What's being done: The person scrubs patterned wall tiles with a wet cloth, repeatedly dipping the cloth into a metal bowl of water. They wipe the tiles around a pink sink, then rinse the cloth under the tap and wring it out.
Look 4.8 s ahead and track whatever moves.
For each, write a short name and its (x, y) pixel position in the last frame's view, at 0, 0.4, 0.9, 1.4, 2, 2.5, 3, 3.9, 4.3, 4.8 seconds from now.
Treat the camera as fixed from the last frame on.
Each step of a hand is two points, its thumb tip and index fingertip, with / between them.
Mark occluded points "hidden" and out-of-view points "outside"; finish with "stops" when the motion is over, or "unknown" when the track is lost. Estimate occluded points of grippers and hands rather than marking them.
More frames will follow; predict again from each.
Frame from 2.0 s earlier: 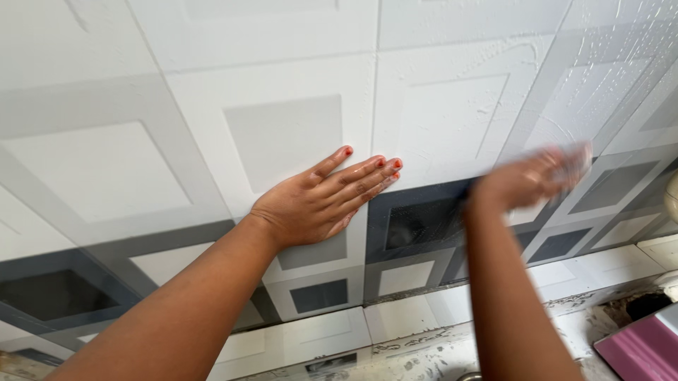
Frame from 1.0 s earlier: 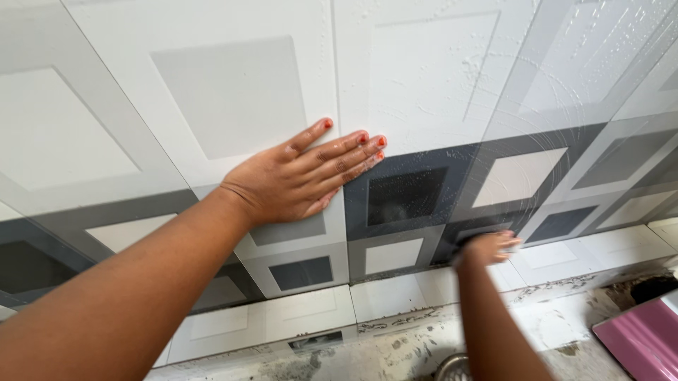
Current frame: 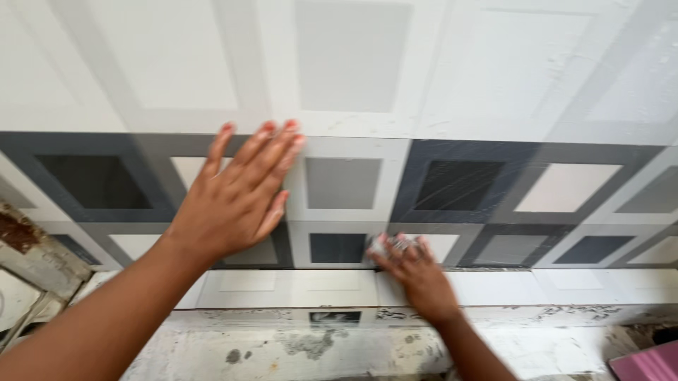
grey wet cloth: (394, 249) (292, 178) (366, 219) (356, 288) (275, 310) (222, 230) (280, 262) (218, 255) (226, 302) (365, 282)
left hand: (289, 191)/(301, 136) (217, 204)/(201, 150) (214, 220)/(222, 170) (199, 218)/(230, 178) (164, 268)/(192, 235) (143, 245)/(146, 193) (124, 235)/(134, 191) (112, 232)/(143, 191) (151, 281)/(179, 240) (248, 310)/(264, 286)
right hand: (417, 263)/(365, 244) (294, 206)/(261, 185) (377, 221)/(337, 208) (365, 290)/(343, 272) (300, 321)/(298, 287) (232, 238)/(189, 221) (301, 250)/(260, 236) (225, 261)/(196, 233) (256, 303)/(251, 286) (374, 295)/(383, 282)

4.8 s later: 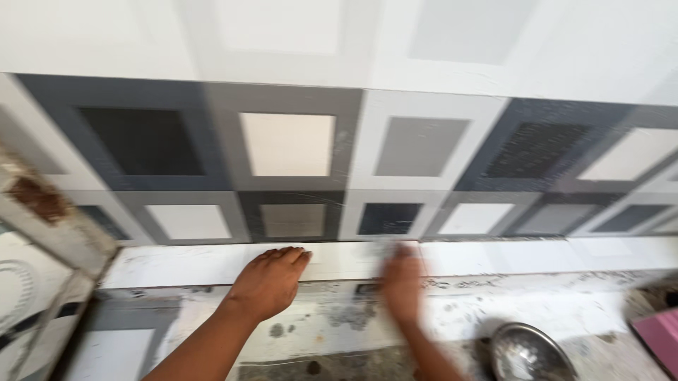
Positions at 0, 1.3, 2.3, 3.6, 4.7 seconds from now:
grey wet cloth: (390, 254) (491, 241) (600, 239) (537, 242) (561, 262)
left hand: (291, 278)/(303, 255) (466, 261)/(472, 236) (502, 258)/(507, 233) (530, 265)/(528, 236) (560, 257)/(572, 237)
right hand: (399, 265)/(407, 253) (521, 253)/(499, 233) (618, 261)/(625, 255) (565, 260)/(550, 249) (559, 276)/(566, 273)

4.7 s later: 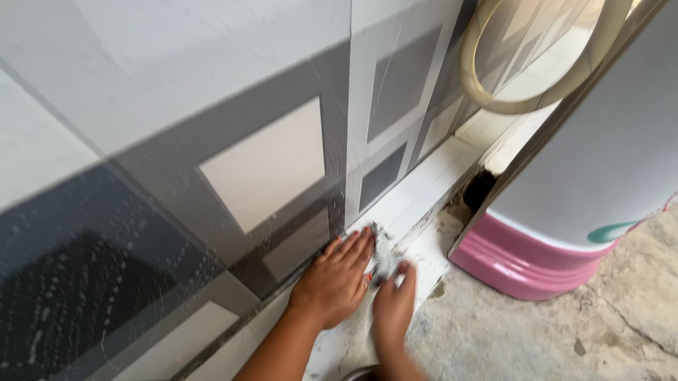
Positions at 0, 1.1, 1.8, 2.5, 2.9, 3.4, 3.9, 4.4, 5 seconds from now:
grey wet cloth: (386, 257) (401, 261) (415, 252) (390, 226) (395, 227) (267, 314) (258, 318) outside outside
left hand: (369, 277)/(371, 240) (367, 273)/(374, 236) (366, 277)/(374, 241) (374, 270)/(374, 227) (372, 271)/(368, 227) outside/(234, 342) outside outside outside
right hand: (391, 275)/(396, 266) (402, 265)/(401, 266) (414, 257)/(411, 258) (407, 231)/(398, 225) (399, 236)/(387, 218) (307, 305)/(292, 299) (285, 326)/(281, 317) outside outside

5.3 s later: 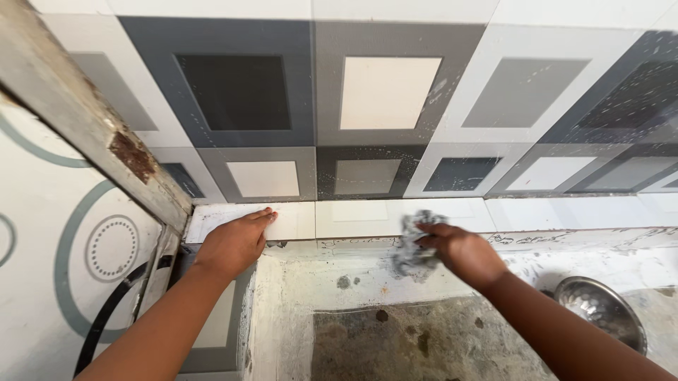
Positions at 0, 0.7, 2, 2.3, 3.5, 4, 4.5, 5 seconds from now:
grey wet cloth: (417, 246) (384, 220) (256, 222) (316, 237) (438, 227) (504, 222) (576, 217) (647, 213)
left hand: (258, 234)/(272, 216) (246, 220)/(254, 205) (219, 209)/(230, 197) (243, 219)/(250, 201) (419, 219)/(437, 205) (515, 219)/(522, 201) (518, 218)/(534, 197) (521, 218)/(538, 195)
right hand: (429, 242)/(417, 240) (389, 224)/(397, 200) (269, 251)/(244, 231) (334, 252)/(311, 251) (459, 249)/(438, 239) (544, 220)/(527, 225) (604, 208)/(602, 232) (624, 195)/(645, 213)

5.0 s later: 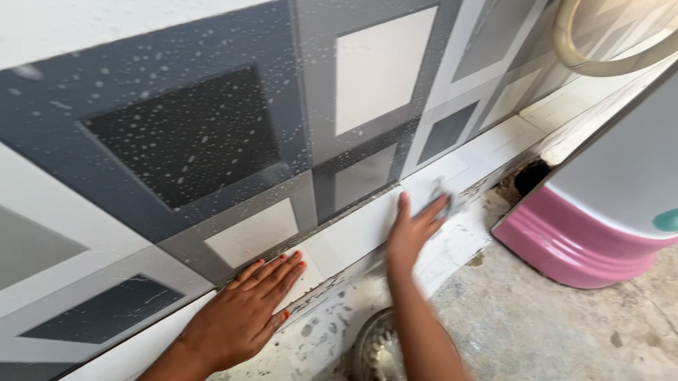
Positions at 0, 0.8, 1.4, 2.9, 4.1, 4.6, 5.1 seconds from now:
grey wet cloth: (441, 203) (444, 168) (472, 161) outside hidden (494, 129) (518, 116)
left hand: (287, 313)/(298, 265) (294, 306)/(297, 255) (300, 306)/(304, 255) outside (478, 62)/outside (459, 186)/(466, 152) (462, 169)/(466, 132)
right hand: (407, 198)/(443, 199) (421, 178)/(433, 168) (428, 168)/(454, 144) outside (536, 23)/(529, 44) (485, 122)/(507, 107) (508, 110)/(535, 98)

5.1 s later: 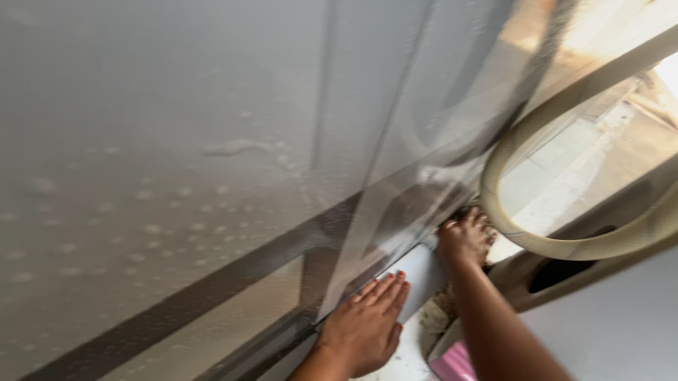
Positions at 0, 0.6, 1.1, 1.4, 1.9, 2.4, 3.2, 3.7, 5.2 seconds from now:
grey wet cloth: (466, 224) (454, 251) (395, 288) (385, 305) (367, 341) (405, 248) hidden hidden outside
left hand: (405, 319)/(408, 274) (400, 337)/(406, 287) (372, 351)/(379, 296) outside/(343, 322) outside/(346, 321) unknown
right hand: (456, 220)/(481, 206) (431, 257)/(456, 240) (372, 308)/(392, 273) (370, 310)/(392, 280) (349, 361)/(371, 322) (405, 260)/(414, 226) unknown

